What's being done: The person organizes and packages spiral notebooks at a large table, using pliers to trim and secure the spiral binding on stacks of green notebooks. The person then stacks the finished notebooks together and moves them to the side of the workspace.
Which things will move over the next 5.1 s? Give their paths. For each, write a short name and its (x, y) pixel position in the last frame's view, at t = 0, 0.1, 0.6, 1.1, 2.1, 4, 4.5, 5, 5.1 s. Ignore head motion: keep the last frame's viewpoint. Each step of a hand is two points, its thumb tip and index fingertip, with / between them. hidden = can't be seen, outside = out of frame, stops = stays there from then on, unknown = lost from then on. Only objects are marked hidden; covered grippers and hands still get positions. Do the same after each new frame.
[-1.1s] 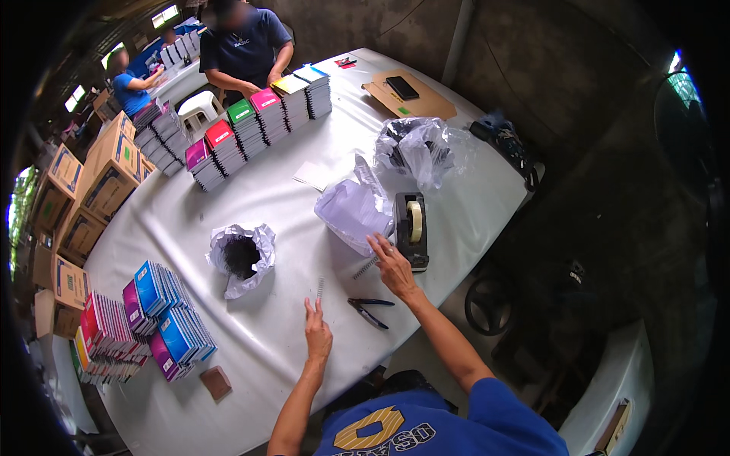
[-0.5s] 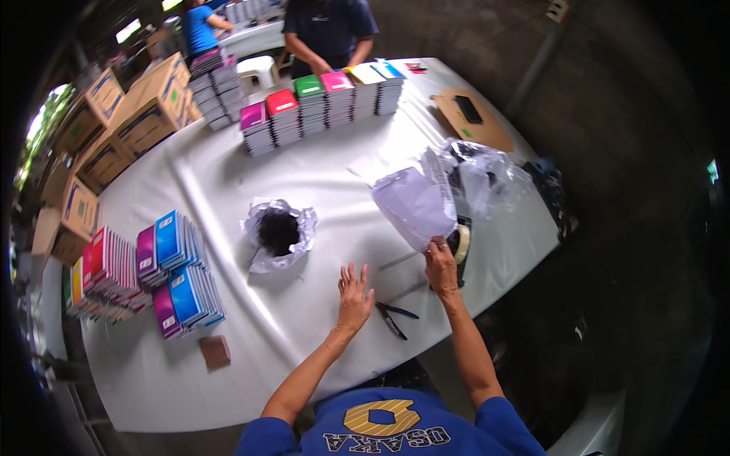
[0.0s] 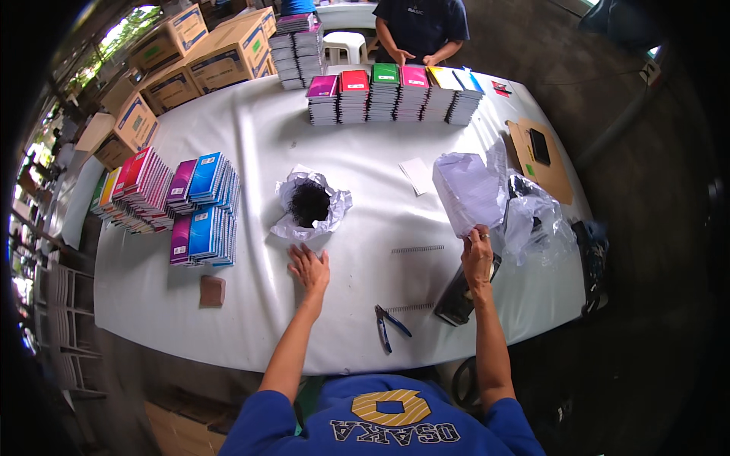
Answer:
black tape dispenser: (463, 292) (463, 292) (463, 292) (463, 292) (463, 292) (463, 292) (480, 280) (461, 298) (405, 308)
blue-handled pliers: (388, 324) (388, 324) (388, 324) (388, 324) (384, 328) (406, 277) stops
small brown pad: (212, 292) (212, 292) (212, 292) (212, 292) (212, 293) (378, 303) stops
loose spiral binding coil: (408, 308) (408, 308) (408, 308) (407, 307) (414, 240) (414, 240) hidden hidden hidden
left hand: (321, 254)/(300, 246) (320, 255)/(302, 244) (308, 275)/(309, 252) (311, 263)/(304, 248) (225, 282)/(196, 276) (366, 326)/(352, 304) (343, 336)/(324, 325) (371, 357)/(365, 337) (362, 369)/(364, 353)
right hand: (468, 238)/(470, 234) (468, 233)/(470, 229) (464, 236)/(466, 228) (405, 318)/(398, 309) (388, 342)/(367, 329) (479, 327)/(495, 303) (473, 309)/(496, 291) (473, 321)/(478, 304) (434, 331)/(439, 311)

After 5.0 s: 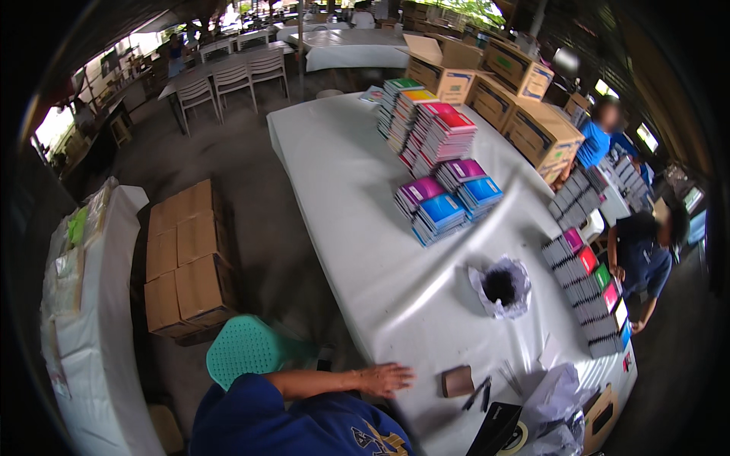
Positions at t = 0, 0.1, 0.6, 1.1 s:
black tape dispenser: (498, 433) (482, 401) (405, 292) (377, 267)
left hand: (395, 397)/(413, 384) (378, 394)/(396, 390) (282, 330)/(291, 313) (276, 403)/(273, 393)
right hand: (474, 454)/(486, 450) (461, 432)/(475, 426) (394, 322)/(420, 313) (354, 297)/(382, 287)

